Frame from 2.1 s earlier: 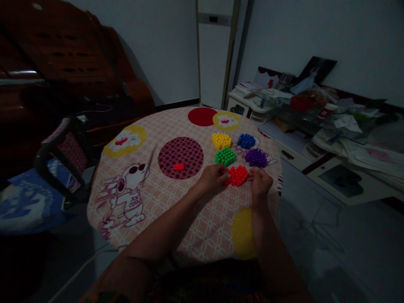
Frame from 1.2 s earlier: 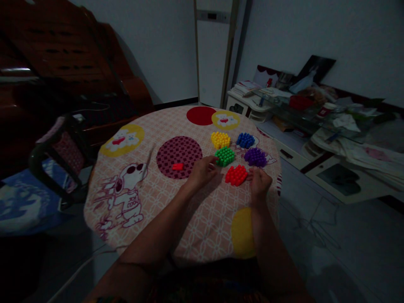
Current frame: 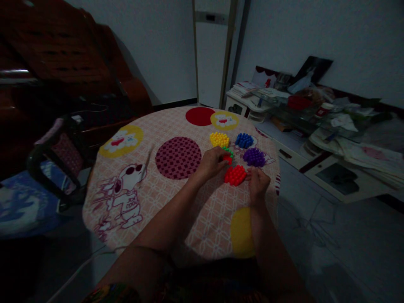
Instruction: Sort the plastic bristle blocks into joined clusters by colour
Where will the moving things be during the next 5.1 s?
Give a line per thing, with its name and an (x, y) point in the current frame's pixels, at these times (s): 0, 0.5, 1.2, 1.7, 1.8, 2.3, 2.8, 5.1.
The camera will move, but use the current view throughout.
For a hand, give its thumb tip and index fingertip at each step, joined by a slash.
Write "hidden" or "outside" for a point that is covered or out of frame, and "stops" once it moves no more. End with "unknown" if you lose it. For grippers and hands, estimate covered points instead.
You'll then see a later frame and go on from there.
red bristle block: (227, 158) (226, 170) (226, 173) hidden hidden hidden hidden hidden
cluster of red blocks: (235, 175) (235, 175) (235, 175) (237, 170) (237, 169) (194, 157) (187, 163) hidden
cluster of green blocks: (229, 153) (229, 153) (229, 153) (229, 153) (229, 153) (201, 140) (202, 142) (162, 150)
cluster of purple blocks: (254, 157) (254, 157) (254, 157) (254, 157) (254, 157) (209, 163) (200, 174) (200, 174)
cluster of yellow blocks: (220, 140) (220, 140) (220, 140) (220, 140) (220, 140) (216, 137) (215, 137) (198, 136)
cluster of blue blocks: (244, 141) (244, 141) (244, 141) (244, 141) (244, 141) (244, 141) (238, 139) (196, 162)
left hand: (227, 162)/(231, 157) (223, 171)/(228, 169) (212, 161)/(216, 160) (244, 186)/(249, 177) (242, 183)/(247, 178) (191, 143)/(188, 135) (188, 144)/(185, 134) (153, 153)/(147, 147)
right hand: (253, 167)/(247, 172) (253, 167)/(247, 172) (253, 166)/(246, 172) (270, 155)/(269, 156) (269, 153)/(266, 154) (204, 144)/(203, 144) (240, 131)/(239, 130) (203, 124)/(203, 126)

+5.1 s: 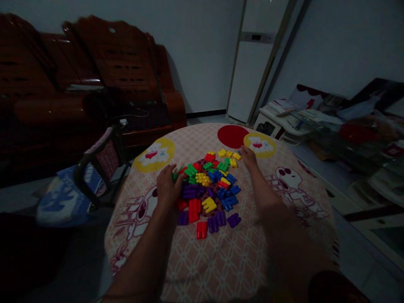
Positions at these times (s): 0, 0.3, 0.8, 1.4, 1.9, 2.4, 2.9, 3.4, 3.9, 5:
cluster of yellow blocks: (230, 158) (210, 167) (212, 171) hidden hidden hidden hidden hidden hidden hidden
cluster of blue blocks: (226, 192) (224, 195) (218, 199) hidden hidden hidden hidden hidden hidden hidden
yellow bristle block: hidden hidden hidden hidden (212, 164) (238, 161) (246, 162) stops
yellow bristle block: hidden hidden hidden (224, 172) (224, 172) (224, 172) (224, 172) (227, 171) (229, 167) (245, 165)
left hand: (184, 175)/(179, 166) (184, 174)/(181, 167) (178, 171)/(179, 167) (193, 180)/(195, 174) (204, 164)/(204, 163) (214, 163)/(215, 161) (209, 164)/(211, 160) (226, 173)/(226, 170) (229, 170)/(230, 158) (211, 156)/(211, 149)
right hand: (238, 147)/(237, 149) (212, 157)/(209, 158) (223, 174)/(220, 170) (246, 161)/(242, 161) (230, 163)/(227, 160) (239, 162)/(238, 162) (246, 164)/(247, 166) (258, 158)/(253, 164) (231, 168)/(230, 167) (251, 159)/(250, 163)

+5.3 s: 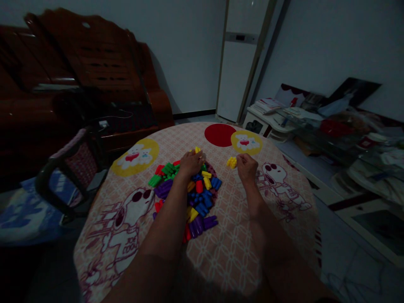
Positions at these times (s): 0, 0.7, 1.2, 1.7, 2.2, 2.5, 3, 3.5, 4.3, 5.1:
yellow bristle block: (199, 153) (222, 158) (243, 154) (238, 158) (236, 159) (236, 159) (236, 159) hidden hidden hidden
yellow bristle block: hidden hidden (207, 176) (207, 176) (207, 176) (207, 176) (207, 176) (235, 162) (238, 172) (241, 163)
left hand: (201, 159)/(202, 152) (218, 160)/(215, 159) (208, 153)/(205, 152) (198, 151)/(198, 151) (191, 158)/(194, 156) (200, 166)/(204, 162) (194, 157)/(196, 154) stops
right hand: (239, 157)/(237, 160) (225, 161)/(222, 151) (244, 155)/(246, 157) (240, 157)/(241, 160) (244, 154)/(242, 159) (236, 154)/(235, 160) (210, 179)/(209, 178) (237, 160)/(240, 160) (238, 170)/(238, 168) (241, 168)/(241, 160)

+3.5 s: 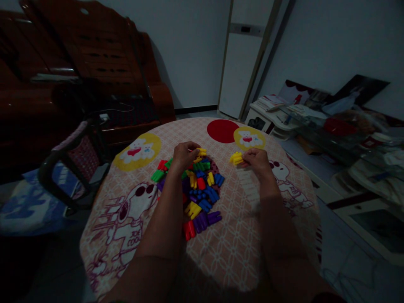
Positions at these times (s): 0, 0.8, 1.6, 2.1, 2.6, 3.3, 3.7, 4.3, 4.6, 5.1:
yellow bristle block: (239, 159) (240, 169) (244, 160) (243, 160) hidden hidden hidden hidden hidden hidden
yellow bristle block: (200, 155) (200, 155) (199, 155) (208, 155) (222, 156) (241, 159) (238, 161) (238, 164) hidden hidden
left hand: (198, 151)/(200, 149) (198, 152)/(200, 149) (196, 151)/(199, 148) (205, 153)/(207, 150) (220, 156)/(220, 153) (214, 151)/(213, 149) (213, 151)/(213, 149) (193, 147)/(192, 144) (205, 162)/(207, 159) (204, 157)/(205, 153)
right hand: (240, 157)/(243, 157) (240, 167)/(240, 165) (244, 165)/(243, 157) (245, 160)/(242, 153) (226, 157)/(224, 156) (245, 159)/(241, 157) (243, 161)/(238, 159) (245, 163)/(243, 155) (233, 161)/(230, 157) (216, 173)/(213, 171)

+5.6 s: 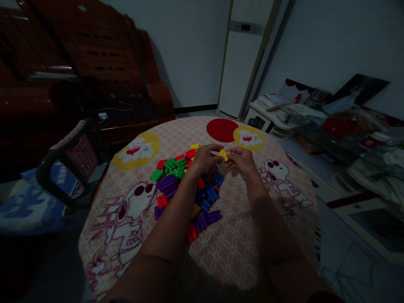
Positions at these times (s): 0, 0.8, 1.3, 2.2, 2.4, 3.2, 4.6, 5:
yellow bristle block: (223, 155) (231, 165) (230, 166) (231, 160) (231, 160) (230, 160) hidden hidden
left hand: (222, 159)/(224, 150) (225, 163)/(225, 156) (226, 170)/(229, 163) (226, 156)/(227, 159) (228, 155)/(227, 159) (218, 154)/(217, 150) (223, 162)/(226, 159) (228, 163)/(230, 157)
right hand: (223, 154)/(226, 153) (247, 154)/(248, 154) (249, 156)/(249, 156) (249, 157)/(249, 158) (249, 157)/(248, 157) (248, 157)/(248, 157) (247, 152)/(248, 155) (234, 164)/(233, 163)

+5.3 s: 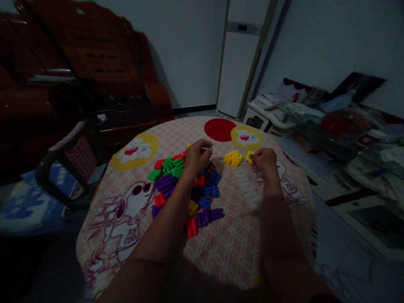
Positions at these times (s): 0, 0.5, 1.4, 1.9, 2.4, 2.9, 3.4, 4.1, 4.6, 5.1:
yellow bristle block: (249, 157) (243, 163) (241, 161) (241, 161) (241, 161) (241, 161) (241, 161) (241, 161) hidden hidden
yellow bristle block: (190, 178) (190, 178) (189, 182) (198, 163) (223, 166) (223, 169) (223, 167) (224, 164) (233, 167) (237, 167)
left hand: (211, 150)/(212, 147) (206, 148)/(207, 147) (191, 180)/(193, 176) (197, 161)/(201, 159) (221, 166)/(224, 161) (218, 168)/(222, 164) (223, 168)/(221, 167) (225, 165)/(225, 162) (234, 170)/(231, 163) (235, 172)/(234, 164)
right hand: (249, 157)/(251, 158) (247, 157)/(247, 161) (244, 156)/(243, 159) (244, 156)/(243, 160) (248, 155)/(247, 159) stops

